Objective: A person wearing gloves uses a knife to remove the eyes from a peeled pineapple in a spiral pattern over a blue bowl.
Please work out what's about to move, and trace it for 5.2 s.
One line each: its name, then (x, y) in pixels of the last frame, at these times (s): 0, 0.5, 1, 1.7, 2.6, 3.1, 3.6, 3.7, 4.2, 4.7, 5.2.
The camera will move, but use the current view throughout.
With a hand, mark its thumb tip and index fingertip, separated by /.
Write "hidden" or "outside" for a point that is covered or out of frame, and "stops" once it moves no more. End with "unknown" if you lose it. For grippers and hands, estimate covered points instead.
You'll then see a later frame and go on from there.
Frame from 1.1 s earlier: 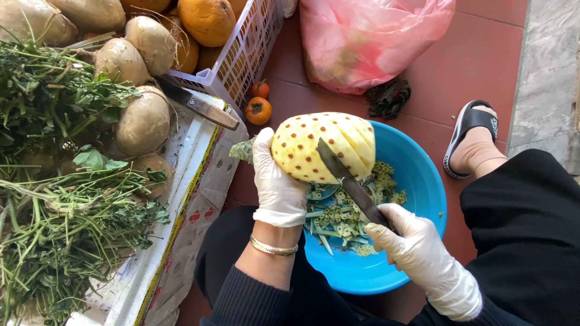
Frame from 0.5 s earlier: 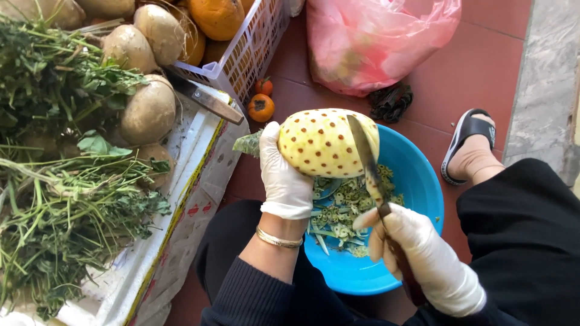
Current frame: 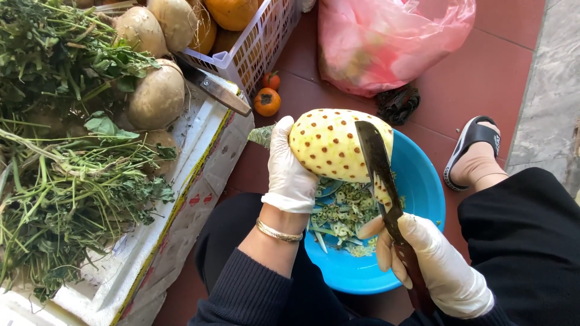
peeled pineapple: (338, 145) (345, 148) (345, 146) (347, 147) (347, 146) (355, 150) (347, 147) (346, 147) (358, 155) (362, 159) (351, 145)
dark-bladed knife with brown handle: (391, 213) (390, 203) (383, 195) (348, 200) (361, 195) (362, 191) (391, 216) (390, 216) (394, 209) (396, 202) (341, 193)
left hand: (287, 124)/(295, 121) (290, 124)/(297, 121) (295, 125)/(303, 122) (292, 128)/(302, 120) (292, 133)/(306, 115) (303, 136)/(317, 118) (294, 127)/(309, 115) (294, 127)/(308, 115) (305, 134)/(321, 118) (313, 140)/(327, 121) (313, 140)/(313, 114)
right hand: (409, 210)/(366, 235) (407, 202)/(364, 228) (395, 192)/(357, 210) (352, 229)/(356, 212) (367, 226)/(364, 214) (365, 218)/(361, 203) (416, 212)/(361, 239) (414, 212)/(360, 238) (415, 204)/(360, 230) (418, 195)/(359, 221) (352, 226)/(340, 219)

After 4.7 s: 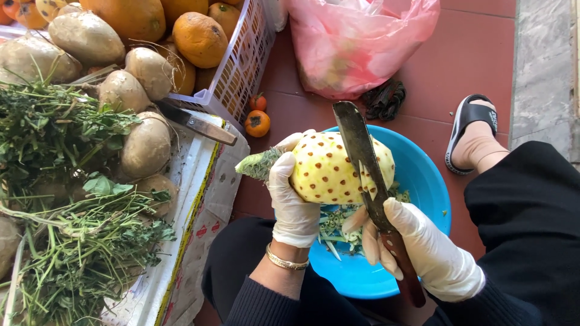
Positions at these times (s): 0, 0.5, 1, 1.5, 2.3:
peeled pineapple: (339, 168) (324, 157) (320, 157) (319, 156) (328, 161)
dark-bladed knife with brown handle: (379, 204) (332, 202) (345, 204) (343, 202) (338, 197)
left hand: (286, 161)/(300, 139) (286, 161)/(284, 135) (269, 160)/(275, 137) (269, 158)/(275, 136) (284, 168)/(289, 134)
right hand: (396, 194)/(350, 228) (347, 233)/(337, 227) (356, 235)/(351, 226) (356, 235)/(350, 227) (348, 228)/(338, 219)

